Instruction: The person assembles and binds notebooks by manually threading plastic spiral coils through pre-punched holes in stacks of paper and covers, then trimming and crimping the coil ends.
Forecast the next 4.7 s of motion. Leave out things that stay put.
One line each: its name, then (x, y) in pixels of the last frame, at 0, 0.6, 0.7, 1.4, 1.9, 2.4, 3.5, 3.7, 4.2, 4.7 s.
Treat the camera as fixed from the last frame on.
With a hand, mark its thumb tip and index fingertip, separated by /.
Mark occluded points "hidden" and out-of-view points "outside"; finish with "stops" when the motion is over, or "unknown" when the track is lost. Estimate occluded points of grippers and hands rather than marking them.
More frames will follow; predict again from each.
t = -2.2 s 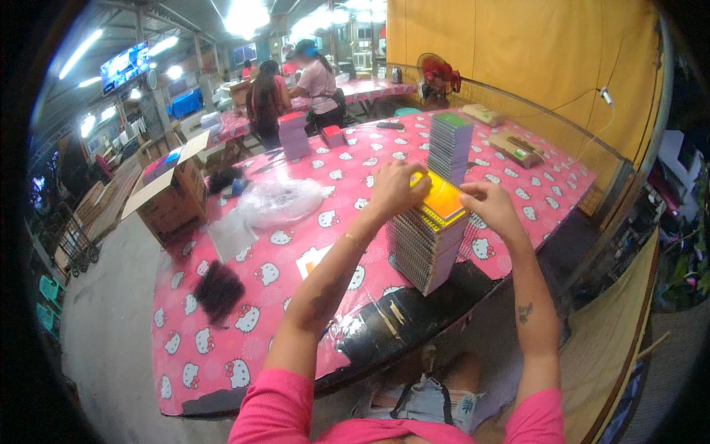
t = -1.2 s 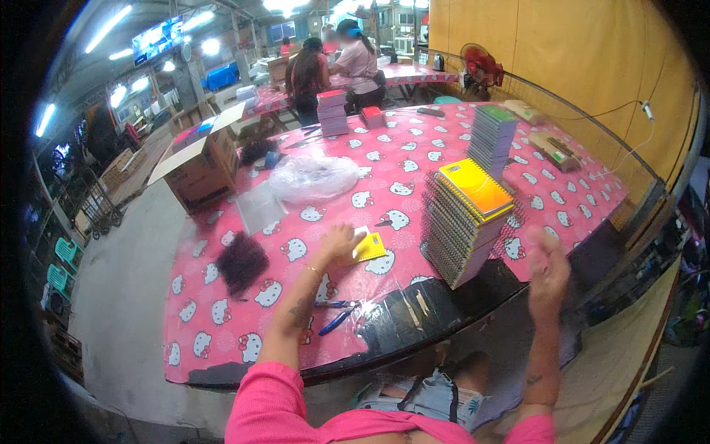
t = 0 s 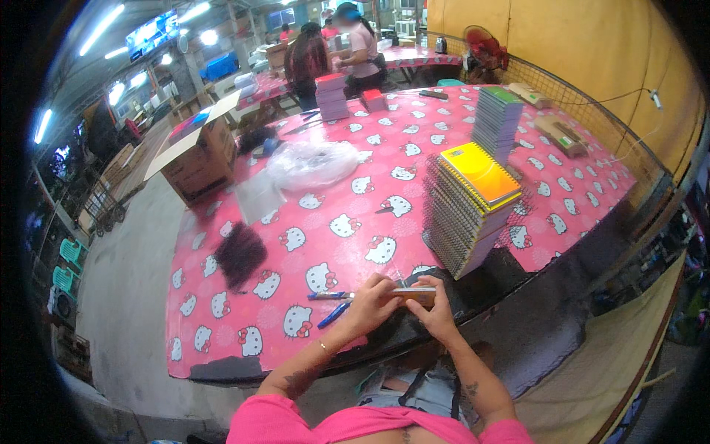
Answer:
yellow-orange notebook with punched pages: (413, 295) (414, 303) (409, 304) (407, 301) (410, 301) (409, 301) (412, 308) (421, 307) (420, 319) (427, 310)
black plastic spiral coil: hidden hidden hidden (280, 245) (372, 292) (373, 291) (376, 280) (348, 268) (348, 275) (350, 283)
left hand: (398, 300)/(396, 284) (390, 299)/(388, 282) (371, 286)/(367, 268) (283, 254)/(284, 245) (376, 297)/(375, 290) (374, 287)/(374, 286) (397, 294)/(395, 282) (410, 301)/(403, 268) (419, 311)/(408, 267) (426, 315)/(413, 269)
right hand: (412, 302)/(424, 280) (417, 306)/(418, 298) (419, 305)/(420, 297) (419, 308)/(415, 295) (418, 309)/(414, 296) (418, 308)/(413, 296) (423, 310)/(419, 296) (427, 306)/(426, 292) (419, 311)/(418, 297) (418, 308)/(415, 295)

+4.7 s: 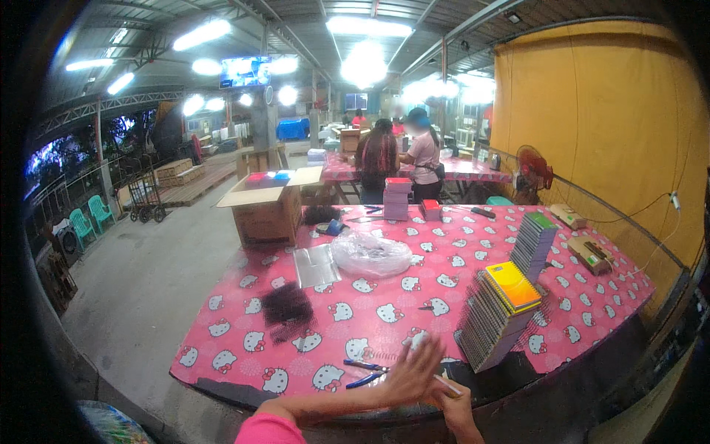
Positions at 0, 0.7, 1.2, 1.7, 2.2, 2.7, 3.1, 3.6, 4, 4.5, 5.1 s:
yellow-orange notebook with punched pages: (445, 387) (441, 385) (445, 386) (446, 381) (450, 384) (449, 384) (452, 385) (521, 269) (515, 285) (510, 283) (493, 281)
tall stack of yellow spiral notebooks: (495, 322) (495, 322) (495, 322) (495, 322) (495, 322) (495, 322) (495, 322) (495, 322) (495, 322) (495, 322) (476, 320)
black plastic spiral coil: (384, 356) (388, 362) (402, 355) (407, 351) (435, 375) (447, 383) (449, 380) hidden hidden hidden hidden
left hand: (442, 393)/(440, 354) (430, 388)/(439, 376) (438, 399)/(443, 369) (448, 395)/(452, 359) (436, 389)/(441, 376) (440, 387)/(444, 379) (441, 388)/(446, 381) (501, 288)/(510, 281) (503, 264)/(505, 254) (492, 263)/(488, 252) (461, 356)/(452, 344)
right hand: (435, 388)/(435, 377) (426, 389)/(426, 385) (427, 390)/(426, 383) (430, 388)/(429, 381) (438, 390)/(442, 376) (458, 386)/(456, 384) (457, 381)/(462, 381) (535, 303)/(543, 285) (537, 291)/(540, 279) (531, 279)/(527, 275) (484, 361)/(485, 347)

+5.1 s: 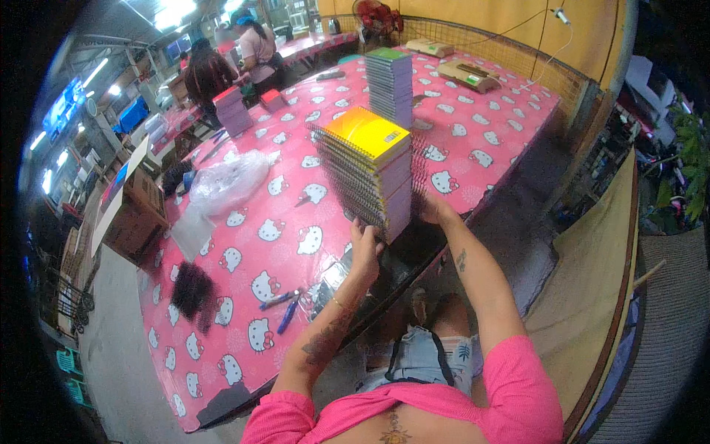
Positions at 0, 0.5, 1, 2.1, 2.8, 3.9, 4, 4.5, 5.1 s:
yellow-orange notebook with punched pages: (366, 132) (386, 145) (399, 161) (381, 188) stops
tall stack of yellow spiral notebooks: (371, 181) (386, 193) (398, 206) (279, 251) stops
blue-handled cutting pliers: (284, 306) (284, 306) (284, 306) (338, 227) (341, 230) (336, 226) (337, 228) (346, 235) (345, 233)
left hand: (374, 228)/(360, 218) (397, 243)/(376, 234) (413, 262)/(385, 251) (342, 216)/(363, 209) (342, 219)/(367, 217) (340, 214)/(362, 214) (345, 220)/(364, 222) (349, 228)/(368, 227) (351, 229)/(367, 231)
right hand: (407, 218)/(401, 203) (417, 192)/(405, 199) (426, 200)/(417, 206) (323, 173)/(322, 169) (303, 175)/(312, 162) (321, 188)/(338, 170) (317, 189)/(335, 170) (331, 204)/(338, 176) (320, 191)/(334, 175)

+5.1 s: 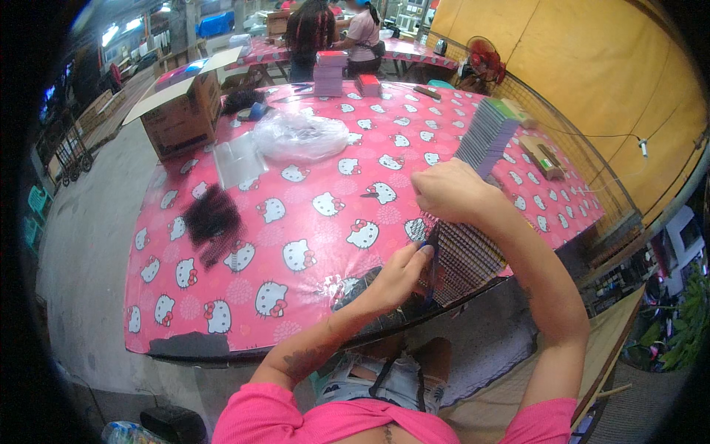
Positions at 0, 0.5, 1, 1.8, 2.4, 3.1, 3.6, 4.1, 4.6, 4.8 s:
blue-handled cutting pliers: (430, 252) (429, 255) (426, 261) (422, 265) (421, 268) (419, 270) (418, 272) (414, 275) stops
left hand: (428, 249)/(435, 257) (426, 253)/(432, 257) (425, 257)/(431, 265) (422, 262)/(428, 266) (420, 262)/(428, 267) (420, 263)/(424, 271) (419, 267)/(423, 278) stops
right hand: (417, 202)/(432, 195) (414, 216)/(425, 199) (416, 214)/(423, 207) (412, 214)/(412, 209) (394, 209)/(391, 198) (409, 226)/(411, 225) (411, 229)/(412, 227) (407, 234)/(408, 233) stops

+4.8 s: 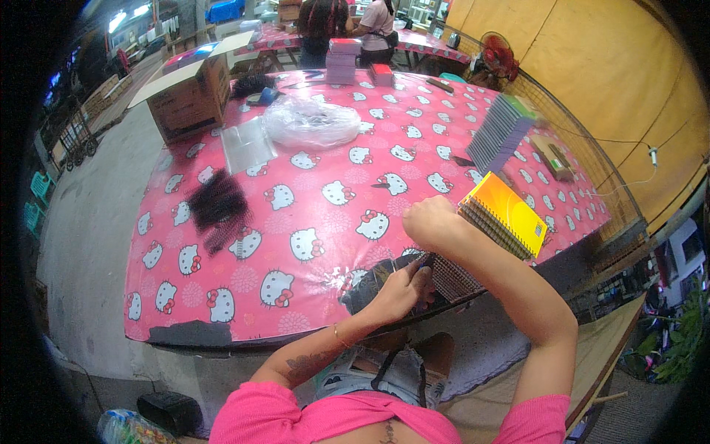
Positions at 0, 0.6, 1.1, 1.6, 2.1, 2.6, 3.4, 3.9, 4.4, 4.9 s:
blue-handled cutting pliers: (422, 270) (420, 271) (419, 273) (418, 275) (418, 275) (416, 275) (414, 276) (415, 281) stops
left hand: (429, 266)/(430, 276) (425, 266)/(426, 277) (423, 268)/(424, 278) (423, 271)/(425, 280) (423, 269)/(423, 278) (421, 268)/(421, 279) (421, 271)/(420, 279) (419, 277)/(418, 285) stops
right hand: (419, 232)/(420, 227) (419, 235)/(419, 230) (415, 235)/(416, 232) (413, 237)/(411, 233) (414, 239)/(414, 237) (413, 241)/(411, 238) (411, 244)/(409, 242) stops

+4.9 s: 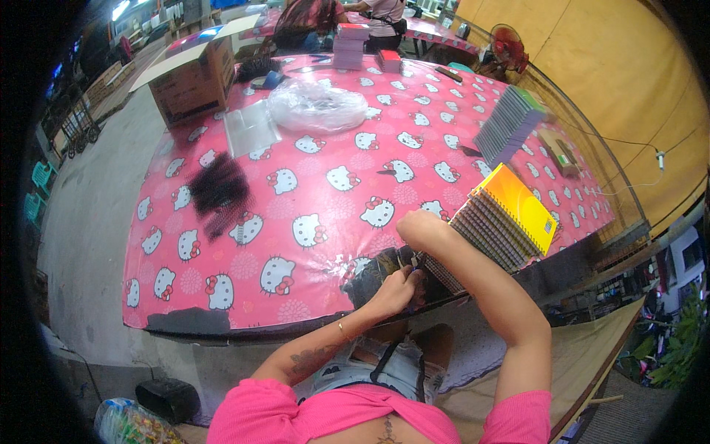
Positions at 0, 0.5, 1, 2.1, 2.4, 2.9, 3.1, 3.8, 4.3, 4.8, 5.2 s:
blue-handled cutting pliers: (417, 274) (418, 275) (418, 278) (416, 283) (412, 286) (414, 286) (410, 287) (318, 241) stops
bunch of black coil offcuts: hidden hidden hidden hidden hidden hidden hidden (363, 227) (321, 173) (322, 129) (322, 102)
left hand: (420, 269)/(419, 278) (419, 266)/(420, 277) (419, 268)/(422, 280) (416, 267)/(423, 282) (416, 264)/(420, 280) (417, 265)/(425, 277) (418, 264)/(422, 278) (331, 217)/(355, 219) (313, 153)/(323, 155) (319, 106)/(313, 108) (325, 117)/(320, 119)
right hand: (413, 235)/(411, 234) (411, 237)/(410, 236) (408, 236)/(406, 235) (403, 241)/(402, 240) (405, 242)/(403, 241) (402, 244)/(401, 243) (402, 244)/(400, 243) (343, 231)/(347, 216) (365, 271)/(370, 251) (358, 291)/(361, 279) (359, 289)/(361, 278)

